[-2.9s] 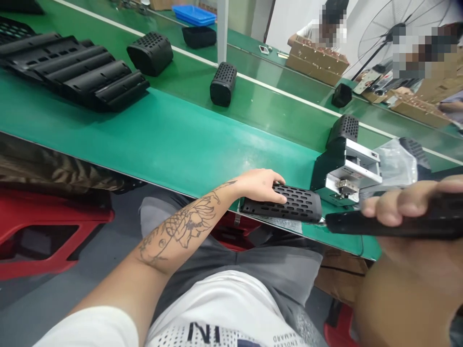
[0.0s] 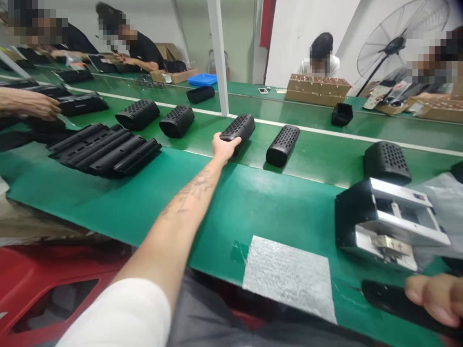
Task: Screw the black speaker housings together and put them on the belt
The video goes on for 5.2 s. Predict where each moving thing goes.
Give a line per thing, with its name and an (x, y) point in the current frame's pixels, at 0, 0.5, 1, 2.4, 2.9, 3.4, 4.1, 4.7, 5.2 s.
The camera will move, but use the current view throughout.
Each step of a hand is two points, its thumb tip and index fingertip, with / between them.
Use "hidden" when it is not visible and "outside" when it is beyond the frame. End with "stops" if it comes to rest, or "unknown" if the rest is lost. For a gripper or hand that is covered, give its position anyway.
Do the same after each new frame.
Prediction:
black perforated speaker housing: (238, 131) (294, 293) (294, 302) (290, 276) (286, 287) (279, 291) (286, 290) (298, 295) (288, 303)
left hand: (243, 140)/(223, 134) (251, 300)/(261, 245) (254, 306)/(269, 252) (257, 286)/(260, 229) (264, 295)/(259, 228) (267, 300)/(262, 231) (269, 298)/(262, 228) (274, 300)/(269, 232) (275, 304)/(272, 234)

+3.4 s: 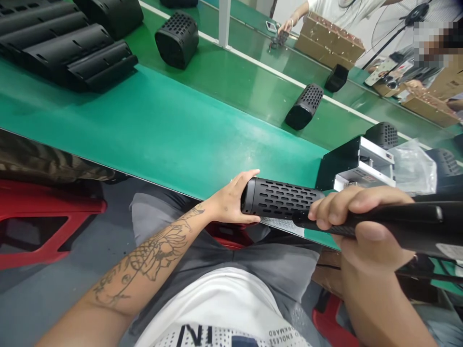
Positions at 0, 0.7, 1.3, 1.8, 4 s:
black electric screwdriver: (391, 225) (427, 235) (452, 196) hidden (437, 247)
black perforated speaker housing: (282, 200) (282, 201) (289, 203) (289, 202) (272, 192)
left hand: (257, 222)/(260, 171) (258, 221)/(259, 170) (263, 222)/(266, 173) (263, 224)/(268, 175) (286, 213)/(297, 182)
right hand: (363, 228)/(358, 213) outside/(425, 220) (427, 180)/(431, 184) unknown

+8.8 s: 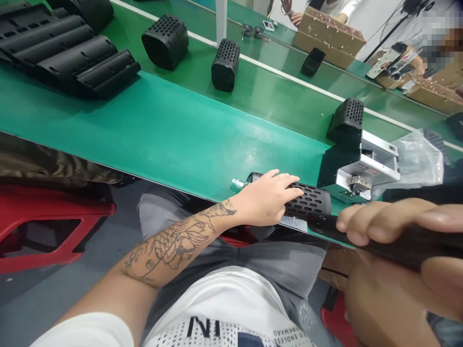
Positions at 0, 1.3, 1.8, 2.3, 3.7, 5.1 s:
black electric screwdriver: (394, 241) hidden (446, 187) (375, 216) (436, 171) hidden
black perforated speaker housing: (289, 198) (290, 196) (291, 197) (281, 198) (279, 197) (312, 100)
black perforated speaker housing: (225, 65) (225, 65) (225, 65) (225, 65) (225, 65) (248, 66)
left hand: (279, 202)/(298, 195) (278, 199)/(294, 198) (263, 202)/(271, 169) (262, 219)/(266, 167) (253, 216)/(260, 175) (247, 83)/(229, 65)

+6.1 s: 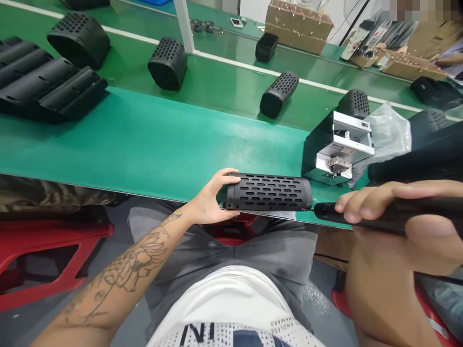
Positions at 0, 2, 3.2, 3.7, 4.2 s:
black electric screwdriver: (394, 216) hidden (352, 193) (416, 154) (318, 206)
black perforated speaker housing: (268, 193) (204, 181) (198, 176) (210, 168) (174, 184)
left hand: (238, 213)/(241, 180) (244, 213)/(242, 172) (248, 211)/(247, 171) stops

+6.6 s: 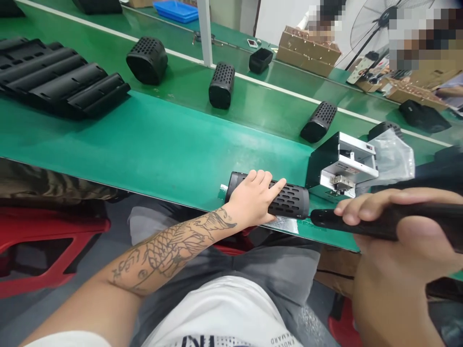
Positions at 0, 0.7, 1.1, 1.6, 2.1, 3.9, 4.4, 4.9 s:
black electric screwdriver: (394, 222) (375, 217) (373, 216) hidden hidden (412, 193) (419, 184) (318, 214)
black perforated speaker housing: (268, 196) (268, 196) (268, 196) (271, 198) (272, 199) (276, 202) (274, 201) (269, 205)
left hand: (275, 215)/(281, 180) (275, 213)/(280, 179) (276, 213)/(281, 178) (280, 220)/(281, 179) (265, 217)/(283, 184) (272, 174)/(271, 162) (273, 180)/(268, 170) (278, 188)/(268, 189)
right hand: (400, 225)/(406, 205) (356, 218)/(356, 209) (350, 219)/(350, 209) unknown

